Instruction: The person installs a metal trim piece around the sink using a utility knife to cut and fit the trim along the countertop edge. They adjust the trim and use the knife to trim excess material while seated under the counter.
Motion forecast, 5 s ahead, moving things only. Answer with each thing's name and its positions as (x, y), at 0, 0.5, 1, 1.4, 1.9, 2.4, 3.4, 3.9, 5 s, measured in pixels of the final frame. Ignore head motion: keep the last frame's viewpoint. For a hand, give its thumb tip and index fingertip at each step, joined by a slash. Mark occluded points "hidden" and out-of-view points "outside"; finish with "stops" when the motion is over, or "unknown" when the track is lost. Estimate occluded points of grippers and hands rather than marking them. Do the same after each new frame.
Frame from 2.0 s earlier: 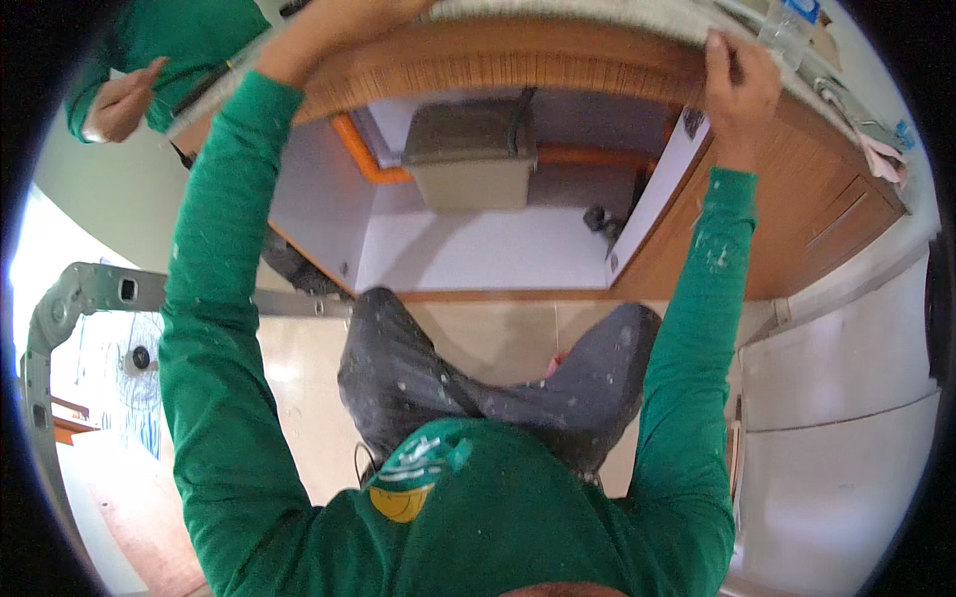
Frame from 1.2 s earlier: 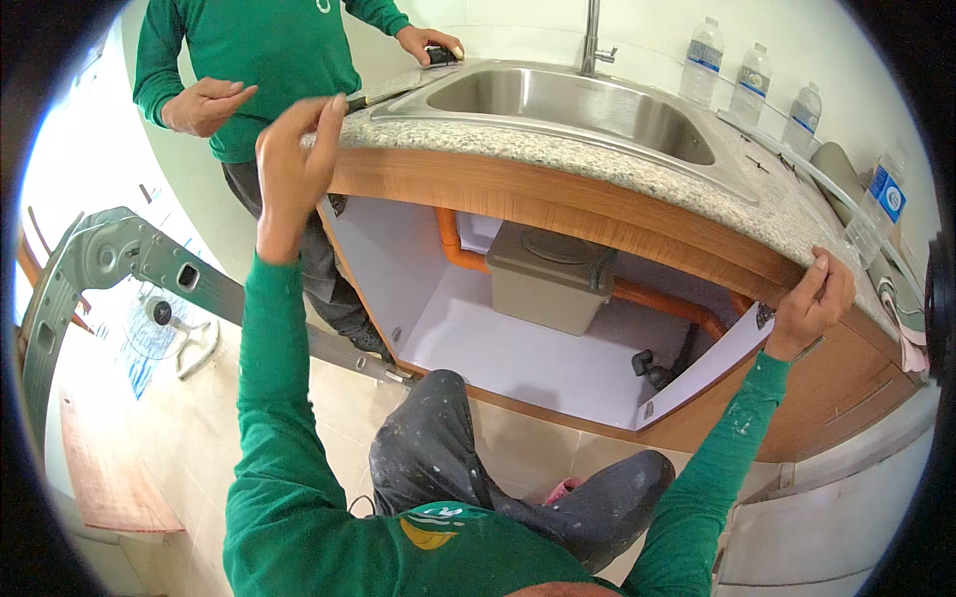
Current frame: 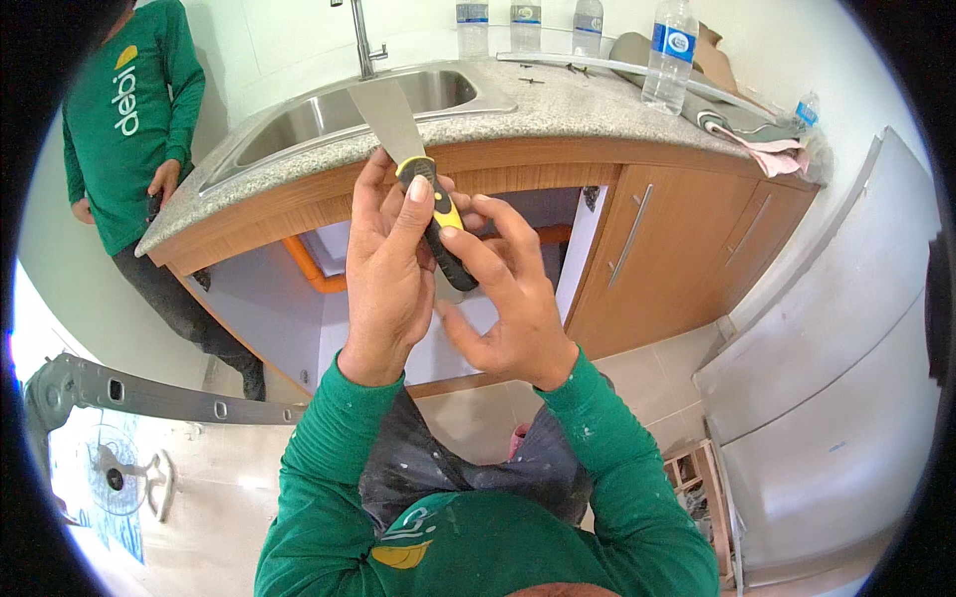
putty knife with black and yellow handle: (420, 179) (503, 176) (575, 132) (572, 118) (576, 108) (582, 114) (561, 98) (654, 113) (607, 86)
left hand: (421, 182)/(398, 154) (474, 193)/(494, 176) (407, 124)/(400, 118) (397, 118)/(394, 113) (441, 116)/(426, 106) (529, 158)/(527, 58) (536, 141)/(531, 59) (641, 128)/(630, 56) (616, 93)/(584, 31)
right hand: (446, 303)/(446, 227) (474, 270)/(479, 216) (610, 174)/(599, 159) (620, 137)/(599, 146) (627, 82)/(609, 109) (632, 83)/(612, 109) (611, 45)/(592, 77) (691, 71)/(673, 99) outside

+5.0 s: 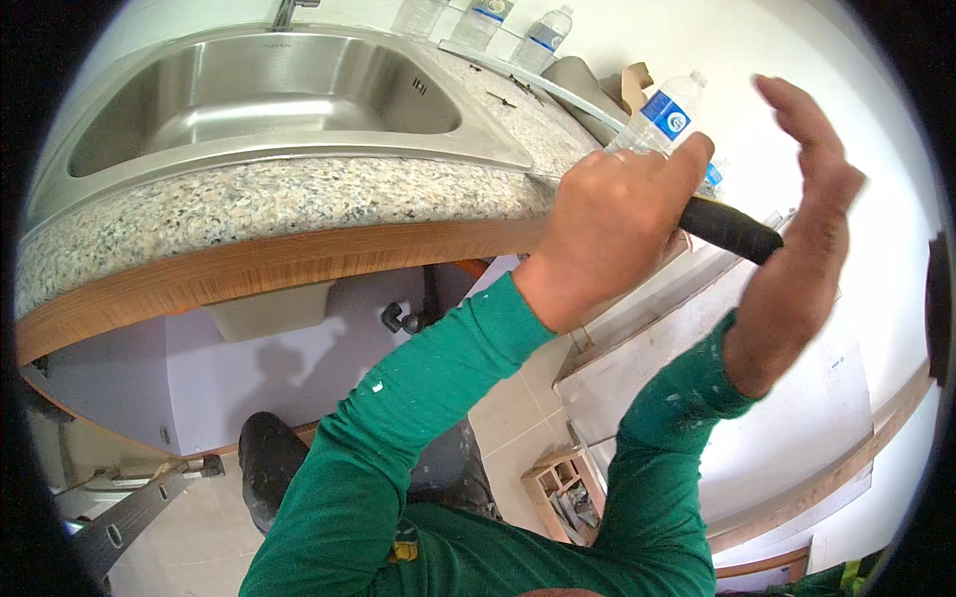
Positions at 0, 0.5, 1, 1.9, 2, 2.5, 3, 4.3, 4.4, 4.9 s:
putty knife with black and yellow handle: (690, 215) (684, 242) (685, 262) (663, 269) (662, 272) (643, 285) (675, 261) (564, 180) (560, 180) (478, 205)
left hand: (672, 206)/(701, 142) (676, 230)/(704, 166) (692, 248)/(710, 187) (673, 241)/(695, 203) (669, 238)/(688, 206) (654, 257)/(676, 228) (683, 228)/(699, 190) (337, 161)/(326, 144) (348, 153)/(334, 143) (370, 177)/(333, 138)

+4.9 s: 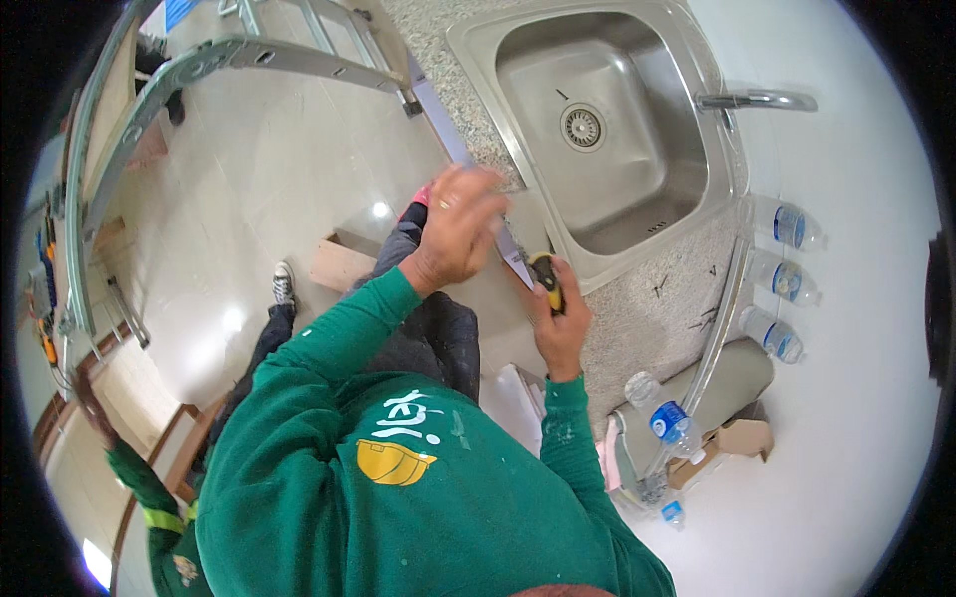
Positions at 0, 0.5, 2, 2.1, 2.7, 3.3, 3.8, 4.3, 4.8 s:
putty knife with black and yellow handle: (541, 263) (520, 224) (520, 232) (516, 221) (526, 232) (508, 220) (505, 198) (473, 164) (473, 195)
left hand: (498, 220)/(509, 204) (541, 218)/(532, 213) (522, 213)/(511, 196) (518, 205)/(508, 189) (529, 212)/(518, 186) (497, 185)/(479, 160) (490, 163)/(471, 156) (464, 121)/(447, 153) (468, 147)/(449, 182)
right hand: (537, 286)/(557, 256) (509, 233)/(517, 208) (519, 281)/(528, 240) (515, 275)/(525, 233) (511, 278)/(530, 235) (507, 247)/(520, 212) (503, 230)/(516, 193) (473, 192)/(487, 158) (474, 225)/(489, 188)

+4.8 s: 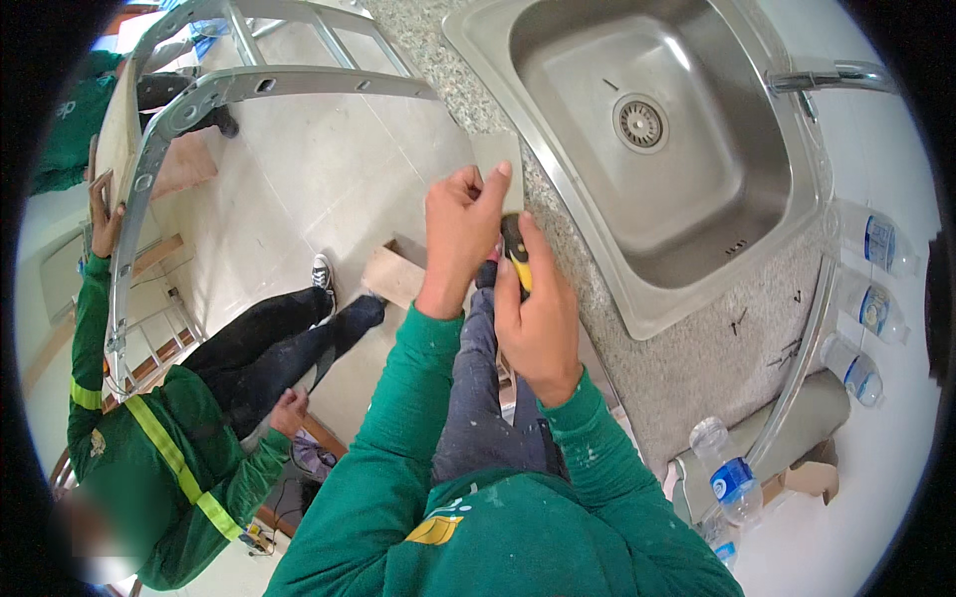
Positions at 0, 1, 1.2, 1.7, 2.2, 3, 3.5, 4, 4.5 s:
putty knife with black and yellow handle: (509, 224) (534, 210) (536, 217) (522, 190) (526, 195) (507, 146) (499, 144) (522, 177) (510, 150)
left hand: (500, 164)/(482, 208) (528, 162)/(507, 202) (526, 171)/(517, 213) (524, 193)/(534, 232) (522, 194)/(527, 227) (504, 138)/(511, 178) (493, 131)/(497, 172) (520, 167)/(523, 205) (502, 139)/(509, 176)
right hand: (508, 265)/(527, 216) (532, 255)/(549, 213) (528, 247)/(543, 206) (517, 228)/(537, 181) (523, 231)/(538, 185) (504, 176)/(517, 140) (491, 172)/(507, 137) (519, 206)/(530, 169) (503, 181)/(514, 144)

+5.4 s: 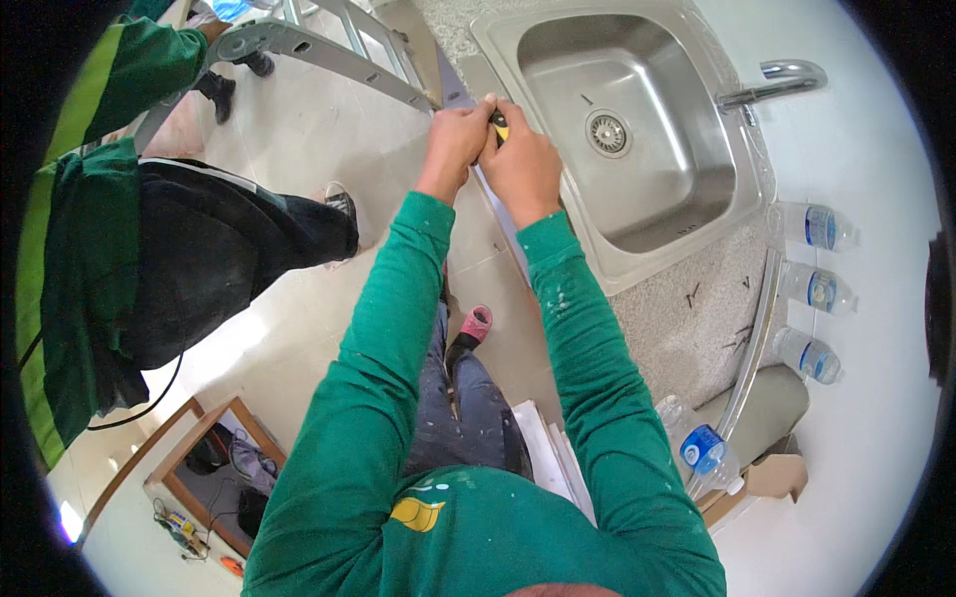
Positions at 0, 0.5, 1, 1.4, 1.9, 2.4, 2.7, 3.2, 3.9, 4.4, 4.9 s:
putty knife with black and yellow handle: (494, 115) (491, 116) (495, 118) (498, 119) (487, 104) (491, 110) (489, 109) (491, 122) (485, 97) (479, 84) (486, 91)
left hand: (492, 103)/(489, 133) (491, 101)/(492, 129) (493, 109)/(489, 134) (492, 106)/(490, 136) (486, 94)/(488, 118) (496, 103)/(501, 134) (485, 98)/(486, 125) (490, 110)/(492, 137) (483, 81)/(486, 108) (483, 75)/(483, 103) (490, 83)/(486, 110)
right hand: (489, 129)/(500, 108) (487, 132)/(503, 109) (485, 133)/(503, 111) (489, 133)/(505, 112) (483, 117)/(496, 101) (488, 131)/(505, 108) (475, 123)/(495, 104) (482, 136)/(499, 115) (478, 108)/(494, 95) stops

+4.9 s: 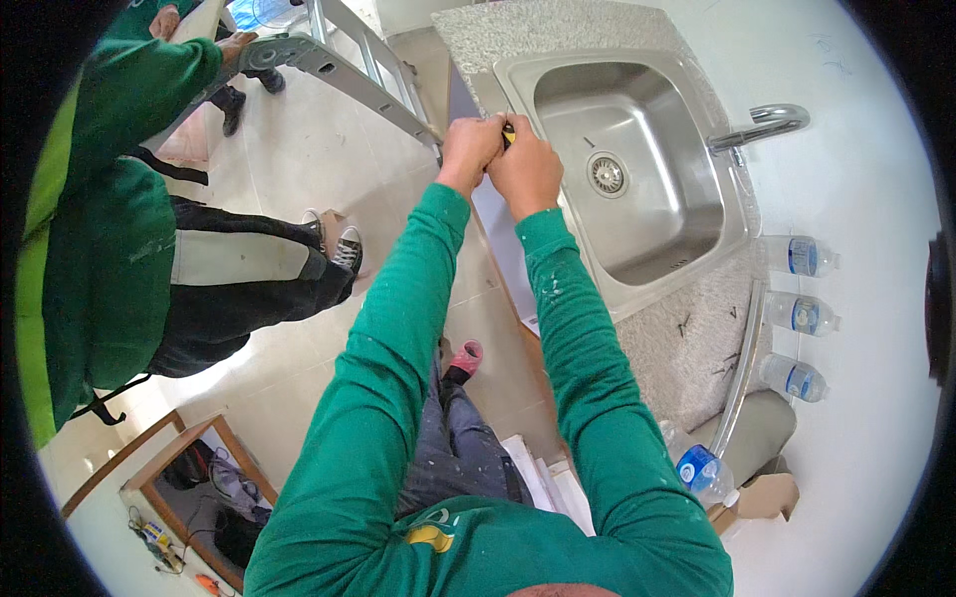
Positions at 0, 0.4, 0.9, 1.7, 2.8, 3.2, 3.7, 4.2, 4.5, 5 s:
putty knife with black and yellow handle: (500, 122) (500, 135) (488, 106) (484, 100) (494, 122) (484, 111) (546, 223) (650, 348) stops
left hand: (504, 116)/(497, 141) (500, 123)/(494, 150) (485, 98)/(481, 117) (482, 91)/(476, 111) (490, 112)/(482, 137) (485, 105)/(481, 128) (480, 183)/(479, 190) (572, 173)/(549, 171) (566, 164)/(537, 167) (565, 166)/(543, 169)
right hand: (496, 142)/(509, 123) (494, 152)/(508, 130) (481, 130)/(498, 107) (485, 115)/(498, 103) (485, 134)/(502, 119) (481, 130)/(497, 109) (542, 257)/(571, 224) (632, 367)/(657, 357) stops

